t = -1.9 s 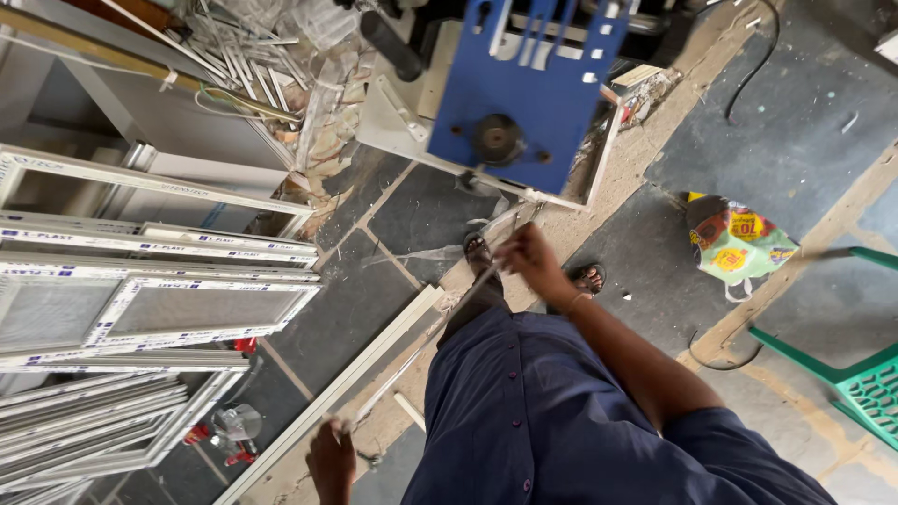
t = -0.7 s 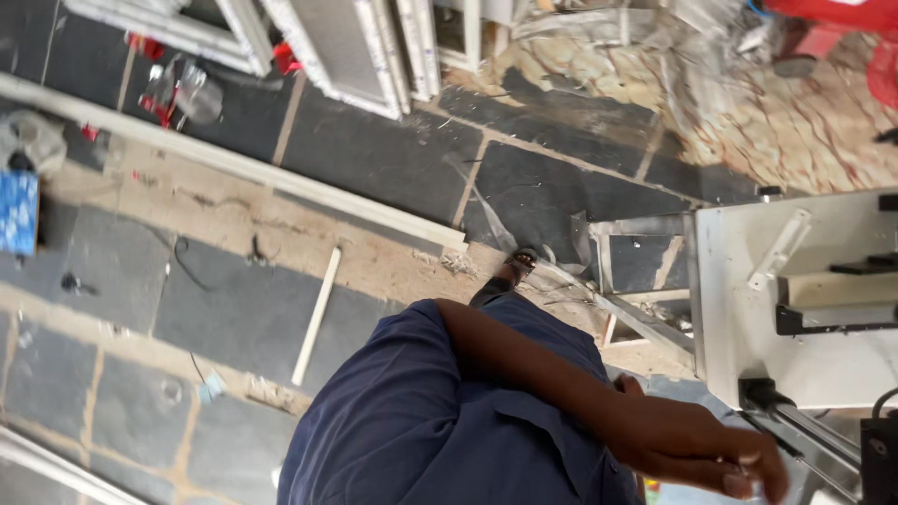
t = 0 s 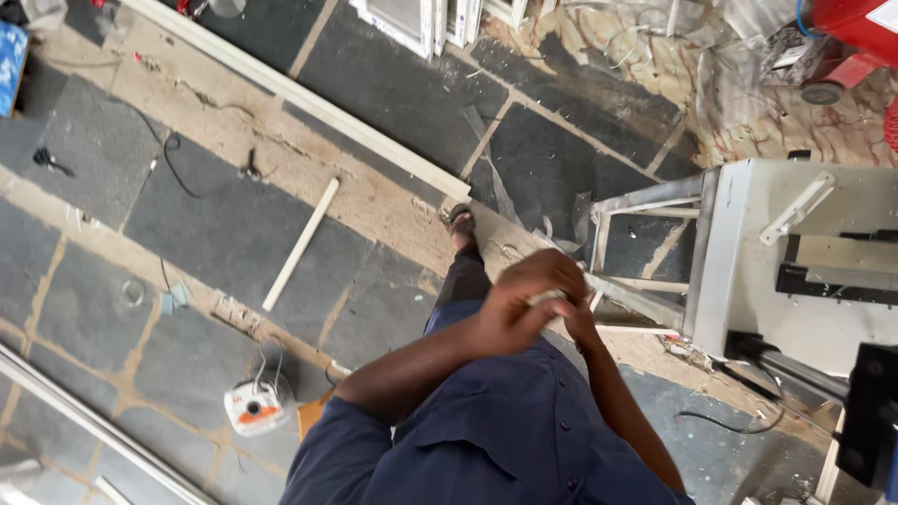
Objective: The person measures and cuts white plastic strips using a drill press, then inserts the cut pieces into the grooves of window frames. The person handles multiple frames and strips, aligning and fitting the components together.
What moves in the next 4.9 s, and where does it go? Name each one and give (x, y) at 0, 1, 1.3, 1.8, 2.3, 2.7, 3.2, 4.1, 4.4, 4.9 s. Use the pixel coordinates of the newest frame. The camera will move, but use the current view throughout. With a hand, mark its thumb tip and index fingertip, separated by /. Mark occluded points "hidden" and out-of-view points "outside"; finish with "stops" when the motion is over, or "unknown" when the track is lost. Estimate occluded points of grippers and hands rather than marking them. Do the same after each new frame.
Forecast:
thin white plastic strip: (547, 297) (735, 165) (823, 217) (787, 261) hidden hidden hidden hidden hidden hidden
small white mesh window frame: (393, 17) (393, 17) (393, 17) (393, 17) (393, 17) (393, 17) outside outside outside hidden
left hand: (569, 311)/(573, 302) (556, 127)/(554, 139) (638, 141)/(650, 147) (672, 8)/(677, 19) outside outside outside outside outside outside
right hand: (547, 286)/(546, 271) (874, 178)/(874, 178) (818, 216)/(864, 228) (786, 266)/(819, 267) outside outside outside outside outside outside

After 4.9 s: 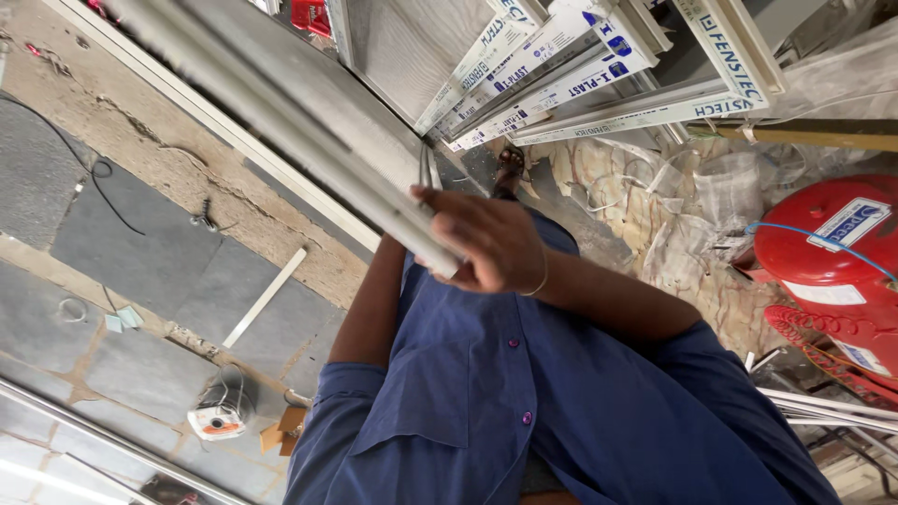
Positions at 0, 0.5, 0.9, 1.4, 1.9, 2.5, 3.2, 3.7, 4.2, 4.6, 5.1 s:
large I-PLAST mesh window frame: (288, 119) (246, 125) (234, 111) (261, 94) (252, 119) (248, 128) (241, 108) (226, 87) (189, 125) (196, 116) (196, 120)
medium FENSTECH mesh window frame: (414, 49) (414, 49) (404, 1) (320, 37) (309, 77) (298, 83) hidden hidden hidden hidden hidden
medium I-PLAST mesh window frame: (526, 59) (526, 59) (526, 59) (526, 59) (526, 59) (432, 5) (393, 6) (291, 58) (276, 75) (279, 71) (275, 81)
tall I-PLAST mesh window frame: (561, 91) (561, 91) (561, 91) (561, 91) (561, 91) (561, 91) (561, 91) (561, 91) (474, 0) (451, 8) (349, 60)
left hand: (439, 191)/(402, 148) (415, 184)/(393, 159) (399, 177)/(391, 157) (416, 157)/(430, 137) (404, 157)/(422, 139) (392, 167)/(402, 152) (408, 158)/(416, 145) (425, 157)/(435, 145) (438, 152)/(437, 142) (435, 148)/(418, 139) (440, 152)/(434, 141)
right hand: (418, 248)/(435, 214) (473, 119)/(481, 71) (494, 43)/outside (415, 139)/(417, 100) (413, 163)/(400, 148) (559, 22)/outside (480, 109)/(491, 74) (426, 210)/(415, 167) (549, 77)/(568, 45) (573, 70)/(597, 32) (463, 220)/(469, 166)

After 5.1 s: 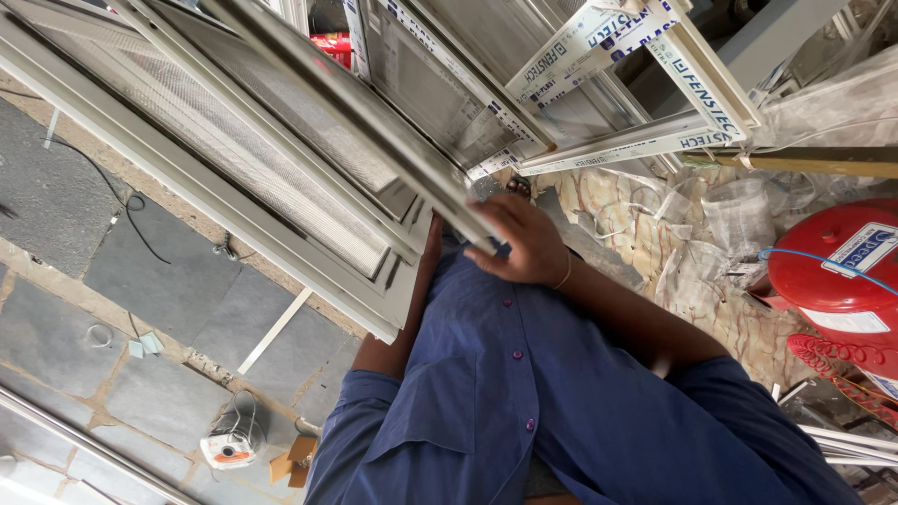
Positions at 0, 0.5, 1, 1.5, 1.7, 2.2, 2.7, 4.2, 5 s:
large I-PLAST mesh window frame: (224, 161) (211, 183) (213, 188) (212, 186) (215, 187) (210, 183) (205, 181) stops
medium I-PLAST mesh window frame: (295, 133) (280, 163) (281, 167) (278, 169) (283, 166) (278, 168) (275, 165) (270, 157) (265, 158)
tall I-PLAST mesh window frame: (358, 119) (343, 148) (343, 151) (331, 141) (336, 138) (331, 139) (324, 145) (318, 147) (313, 147)
small FENSTECH mesh window frame: (435, 91) (435, 91) (435, 91) (443, 97) (443, 96) (426, 103) (386, 125) (384, 116) hidden
FENSTECH mesh window frame: (526, 42) (526, 42) (526, 42) (526, 42) (526, 42) (526, 42) (526, 42) (467, 55) (361, 107)
left hand: (447, 189)/(442, 179) (446, 194)/(461, 182) (442, 198)/(460, 186) (443, 193)/(465, 177) (440, 191)/(469, 177) (440, 195)/(465, 182) (435, 198)/(459, 186) (476, 208)/(472, 203) (475, 201)/(481, 206)
right hand: (467, 254)/(471, 204) (464, 267)/(448, 224) (460, 262)/(445, 229) (496, 147)/(501, 124) (506, 151)/(532, 99) (496, 181)/(502, 135) (469, 218)/(459, 185) (530, 117)/(541, 97) (453, 226)/(444, 211)

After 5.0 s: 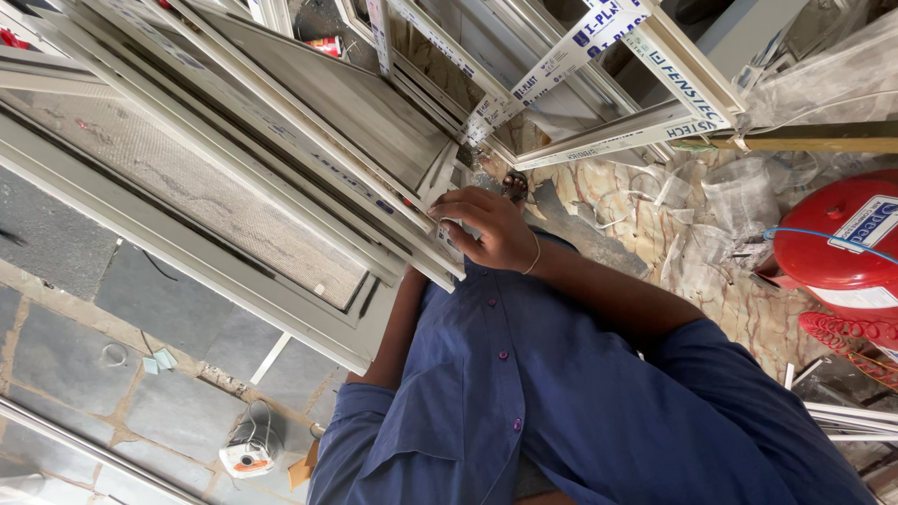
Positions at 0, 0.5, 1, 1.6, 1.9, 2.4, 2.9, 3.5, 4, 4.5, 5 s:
large I-PLAST mesh window frame: (189, 199) (193, 192) (193, 195) (211, 190) (212, 196) (246, 190) (255, 189) (259, 190) (258, 185) (209, 203) (250, 181)
medium I-PLAST mesh window frame: (253, 168) (256, 165) (257, 168) (272, 170) (273, 175) (298, 168) (305, 165) (308, 161) (313, 156) (288, 154) (319, 148)
tall I-PLAST mesh window frame: (302, 154) (306, 152) (307, 155) (318, 167) (319, 171) (341, 164) (346, 161) (339, 162) (336, 164) (346, 139) (445, 100)
small white window frame: (425, 95) (428, 93) (407, 101) (415, 105) (413, 105) hidden hidden hidden hidden hidden hidden
FENSTECH mesh window frame: (337, 112) (328, 103) (329, 113) (349, 122) (332, 135) (446, 94) (457, 80) (457, 80) (457, 80) (457, 80) hidden
open I-PLAST window frame: (519, 49) (522, 41) (415, 72) (511, 67) (593, 46) (593, 46) (593, 46) (593, 46) (593, 46) (593, 46) hidden
left hand: (469, 198)/(475, 203) (464, 194)/(471, 197) (461, 193)/(469, 194) (453, 200)/(463, 199) (454, 199)/(464, 197) (446, 195)/(457, 191) (448, 193)/(459, 187) (426, 194)/(432, 187) (414, 194)/(419, 185) (428, 195)/(432, 186) (421, 199)/(415, 189)
right hand: (445, 226)/(435, 211) (591, 30)/outside (500, 149)/(502, 129) (576, 61)/(610, 8) (427, 237)/(423, 183) (552, 58)/(554, 42) (526, 101)/(546, 59) (460, 232)/(443, 186) (450, 243)/(439, 188) (456, 226)/(456, 178) (577, 81)/(585, 40)

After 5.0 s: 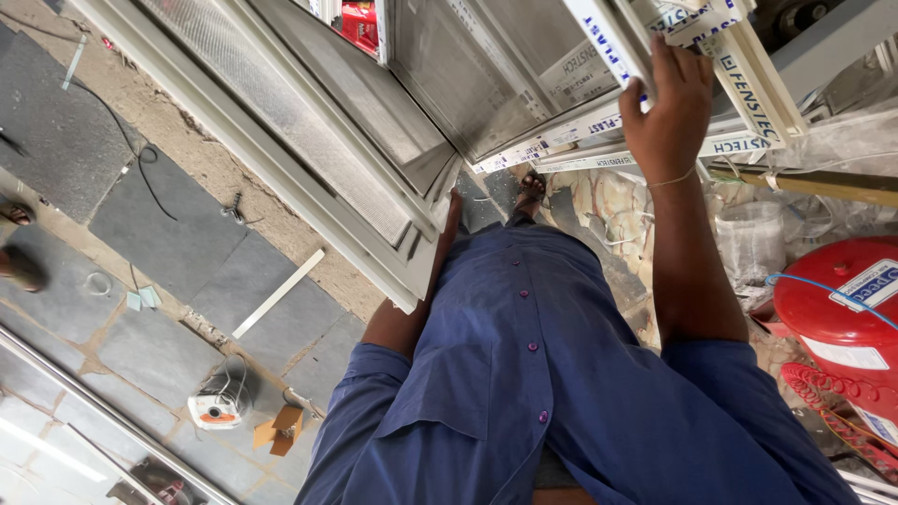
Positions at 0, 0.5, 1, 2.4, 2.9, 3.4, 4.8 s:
small white mesh window frame: hidden hidden hidden hidden (372, 107) (373, 95) (413, 81)
large I-PLAST mesh window frame: (281, 126) (305, 129) (336, 128) (362, 115) (504, 38) (534, 13) outside
medium FENSTECH mesh window frame: hidden hidden (420, 93) (427, 32) stops
medium I-PLAST mesh window frame: (358, 105) (370, 116) (426, 78) (547, 71) hidden hidden hidden
left hand: (449, 177)/(444, 167) (445, 180)/(434, 168) (450, 173)/(434, 160) (464, 175)/(432, 152) (461, 178)/(413, 138) (461, 162)/(432, 127) (508, 125)/(458, 91)
right hand: (638, 81)/(656, 39) (450, 220)/(442, 172) (487, 165)/(488, 142) (421, 239)/(412, 195) (637, 37)/outside outside outside

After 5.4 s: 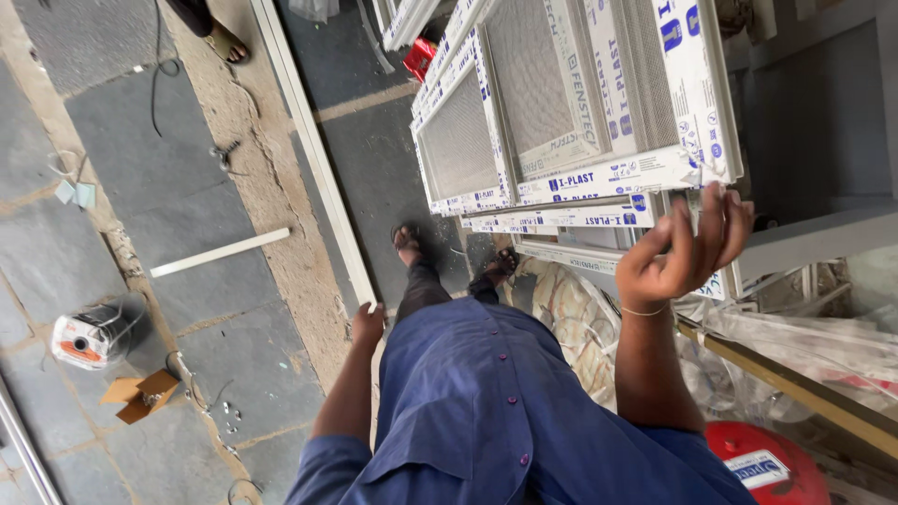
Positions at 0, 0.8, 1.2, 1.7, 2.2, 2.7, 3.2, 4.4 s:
small white mesh window frame: (460, 140) (460, 140) (460, 140) (417, 171) (384, 193) (344, 267) hidden hidden
left hand: (390, 286)/(373, 282) (360, 263)/(373, 212) (262, 246)/(315, 214) (241, 367)/(245, 351) (341, 375)/(306, 392) (278, 421)/(267, 421) (270, 479)/(265, 480) outside
right hand: (667, 224)/(679, 219) (377, 225)/(359, 221) (268, 323)/(234, 292) (373, 277)/(373, 253) (373, 269)/(350, 266) (293, 347)/(287, 328) (280, 355)/(281, 339) outside

